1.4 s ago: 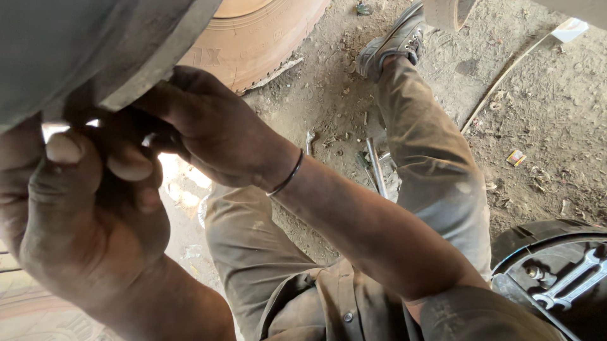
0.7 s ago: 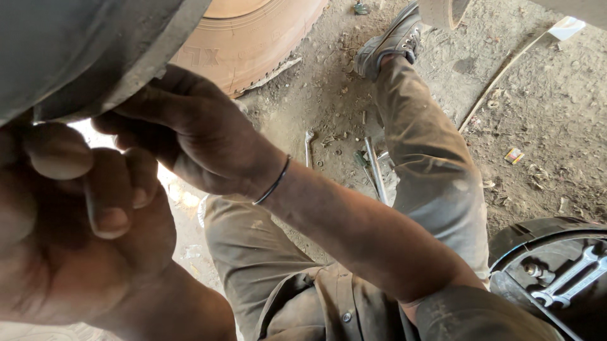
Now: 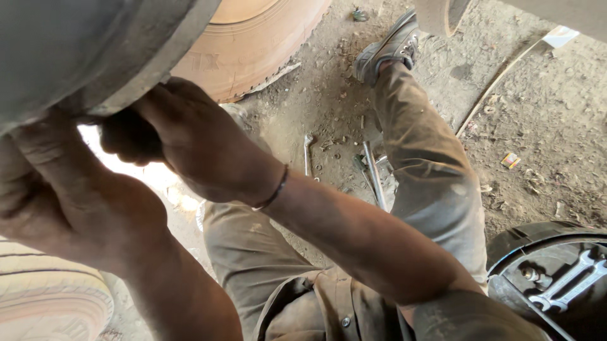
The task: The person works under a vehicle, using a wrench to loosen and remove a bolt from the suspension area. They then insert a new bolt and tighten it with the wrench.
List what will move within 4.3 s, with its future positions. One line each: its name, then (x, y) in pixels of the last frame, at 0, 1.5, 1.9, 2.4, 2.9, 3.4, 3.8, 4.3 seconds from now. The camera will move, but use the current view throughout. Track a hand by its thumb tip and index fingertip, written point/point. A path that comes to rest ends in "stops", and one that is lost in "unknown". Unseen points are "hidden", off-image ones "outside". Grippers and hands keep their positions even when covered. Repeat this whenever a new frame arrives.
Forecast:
left hand: (26, 138)/(83, 135) (62, 102)/(80, 94) (67, 99)/(78, 87) (89, 118)/(85, 93) (98, 167)/(83, 137) (100, 127)/(137, 102) (138, 71)/(168, 52) (155, 51)/(179, 35)
right hand: (127, 114)/(111, 121) (118, 130)/(104, 102) (117, 131)/(91, 104) (107, 140)/(103, 109) (250, 144)/(241, 140) (358, 180)/(361, 177) (360, 179)/(364, 174) (355, 189)/(359, 184)

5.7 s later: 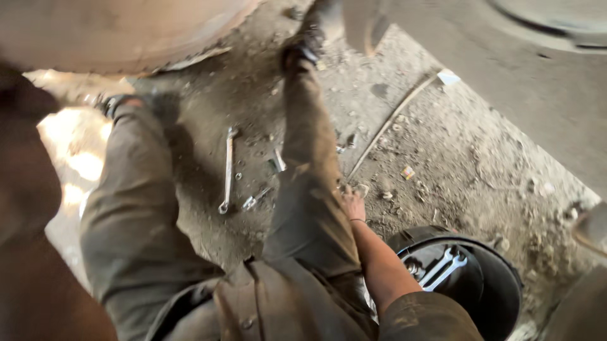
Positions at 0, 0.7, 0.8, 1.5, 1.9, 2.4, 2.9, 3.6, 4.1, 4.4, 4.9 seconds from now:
long silver ring spanner: (229, 170) (229, 170) (229, 170) (229, 170) (229, 170) (229, 170) (243, 158) (170, 209) (71, 196) outside outside
left hand: outside outside outside/(32, 8) (52, 36)/outside (176, 80)/(184, 71) (243, 190)/(234, 189) (249, 204)/(241, 198) (118, 207)/(126, 206) outside outside unknown
right hand: (342, 193)/(335, 186) (326, 144)/(326, 136) (265, 160)/(266, 153) (237, 207)/(234, 196) (246, 191)/(256, 181) (293, 145)/(295, 144) (288, 155)/(293, 153) (202, 222)/(196, 206) outside outside outside

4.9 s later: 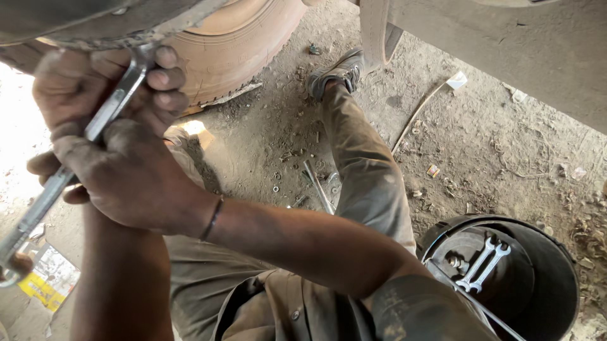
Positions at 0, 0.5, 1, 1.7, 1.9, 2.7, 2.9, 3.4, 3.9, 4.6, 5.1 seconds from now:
long silver ring spanner: (78, 161) (93, 156) (284, 87) (268, 24) (269, 60) (134, 179) (218, 166) (293, 80) (277, 33) (240, 151) (131, 146)
left hand: (62, 106)/(132, 63) (30, 135)/(132, 57) (93, 85)/(141, 45) (134, 95)/(156, 54) (140, 110)/(156, 53) (44, 79)/(120, 54) (56, 84)/(127, 57) (108, 101)/(146, 53) (150, 96)/(165, 50) (227, 164)/(227, 138) (115, 189)/(118, 189)
right hand: (54, 149)/(51, 162) (53, 168)/(74, 163) (360, 112)/(358, 122) outside (363, 45)/(341, 30) (117, 329)/(93, 299) (256, 295)/(223, 254) (380, 53)/(385, 52) outside (225, 167)/(221, 174) (137, 66)/(131, 74)

